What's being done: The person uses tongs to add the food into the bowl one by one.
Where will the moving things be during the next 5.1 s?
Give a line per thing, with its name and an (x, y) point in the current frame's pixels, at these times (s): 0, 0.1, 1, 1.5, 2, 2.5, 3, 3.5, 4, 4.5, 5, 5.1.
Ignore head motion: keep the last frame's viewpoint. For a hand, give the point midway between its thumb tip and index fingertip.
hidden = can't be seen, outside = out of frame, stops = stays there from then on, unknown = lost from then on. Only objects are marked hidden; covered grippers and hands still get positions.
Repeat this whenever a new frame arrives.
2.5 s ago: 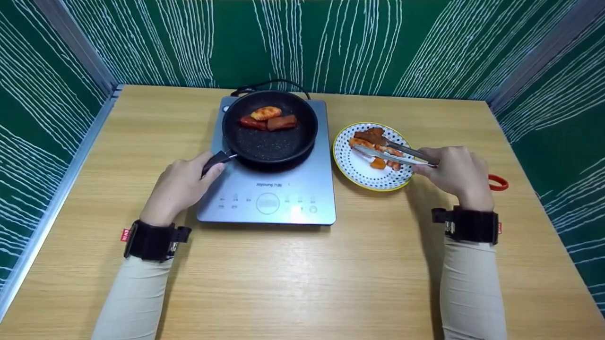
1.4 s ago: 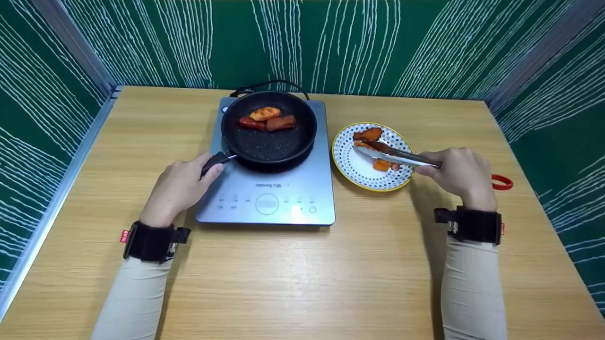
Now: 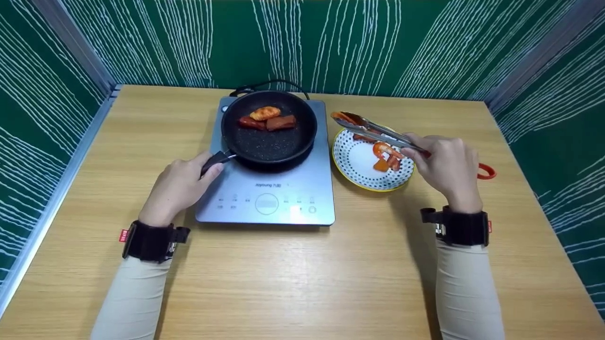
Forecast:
metal tongs with red handle: (399, 141) (397, 139) (335, 139) (306, 136) (293, 135) (294, 134) (302, 136) (347, 133) (398, 143) (418, 150) (427, 152) (426, 153)
grilled chicken wing: (346, 118) (344, 116) (280, 127) (259, 130) (251, 132) stops
right hand: (416, 140) (413, 139) (352, 140) (321, 134) (308, 130) (308, 132) (314, 133) (364, 135) (409, 144) (428, 150) (440, 155) (439, 156)

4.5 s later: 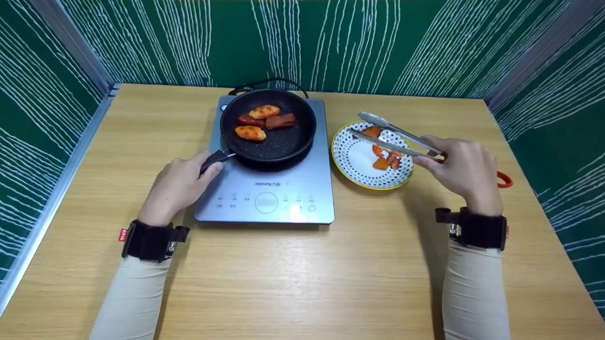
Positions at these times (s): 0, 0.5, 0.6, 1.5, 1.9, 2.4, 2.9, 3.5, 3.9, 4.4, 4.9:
metal tongs with red handle: (418, 147) (426, 150) (425, 151) (420, 153) (420, 152) (420, 151) (414, 138) (370, 134) (335, 125) (321, 119) (331, 124)
chicken drumstick: (372, 131) (372, 131) (372, 131) (372, 131) (370, 131) (369, 128) (360, 112) (311, 117) (284, 125) (277, 127) (279, 132)
right hand: (428, 148) (440, 152) (439, 154) (430, 154) (431, 153) (432, 150) (429, 138) (387, 133) (352, 123) (342, 117) (351, 121)

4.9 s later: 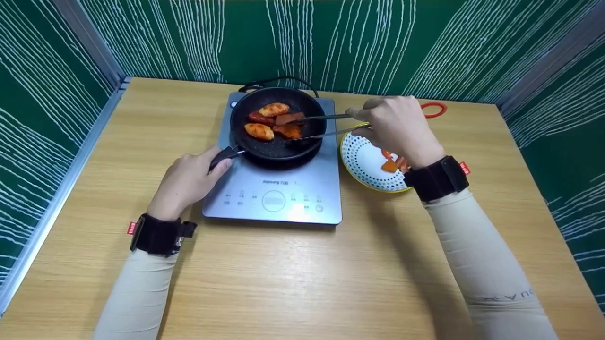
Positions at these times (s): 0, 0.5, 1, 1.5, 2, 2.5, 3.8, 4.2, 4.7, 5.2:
metal tongs with red handle: (342, 124) (343, 124) (390, 125) (431, 144) (443, 154) (462, 166) (445, 163) (443, 163) (442, 159) (433, 143)
orange and white shrimp: (387, 153) (387, 153) (387, 153) (387, 153) (387, 153) (387, 153) (382, 144) (380, 144) (379, 137) (365, 112)
right hand: (362, 121) (362, 122) (407, 126) (445, 145) (453, 156) (474, 169) (458, 166) (456, 168) (457, 161) (451, 144)

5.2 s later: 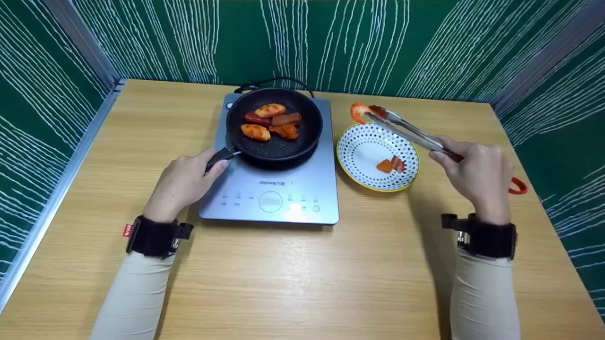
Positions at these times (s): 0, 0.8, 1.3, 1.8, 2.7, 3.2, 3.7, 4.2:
metal tongs with red handle: (428, 142) (363, 145) (324, 147) (313, 147) (321, 147) (389, 143) (412, 150) (423, 155)
orange and white shrimp: (360, 111) (291, 122) (255, 143) stops
right hand: (445, 143) (381, 146) (339, 149) (327, 150) (333, 149) (399, 144) (424, 151) (436, 157)

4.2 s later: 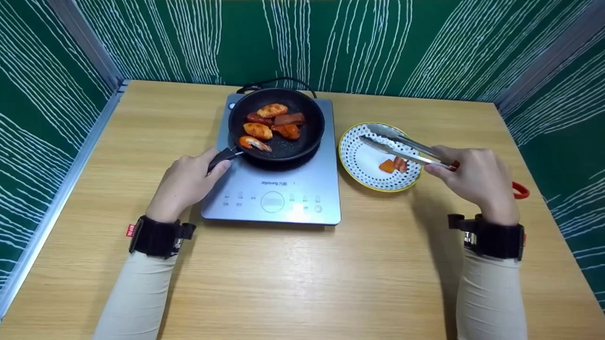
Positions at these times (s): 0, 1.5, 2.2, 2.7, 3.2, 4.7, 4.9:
metal tongs with red handle: (426, 155) (450, 166) (462, 175) (458, 175) (444, 164) (415, 150) (399, 147)
striped pork belly piece: (401, 164) (401, 164) (401, 164) (395, 162) (386, 149) (346, 122) (327, 124)
right hand: (439, 157) (459, 167) (473, 177) (469, 178) (455, 167) (427, 151) (410, 148)

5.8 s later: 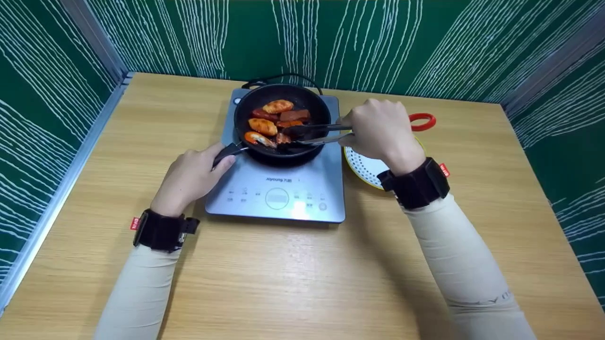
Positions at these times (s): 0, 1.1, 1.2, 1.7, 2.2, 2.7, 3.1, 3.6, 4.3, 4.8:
metal tongs with red handle: (337, 132) (405, 136) (413, 142) (427, 158) (436, 164) (436, 164) (437, 165) (436, 165) (438, 159) (432, 152)
small orange food chunk: (395, 153) (395, 153) (395, 153) (395, 153) (395, 153) (395, 153) (391, 146) (392, 145) (388, 136) (377, 129)
right hand: (354, 133) (413, 139) (422, 143) (435, 159) (445, 166) (446, 168) (448, 168) (448, 166) (449, 161) (445, 153)

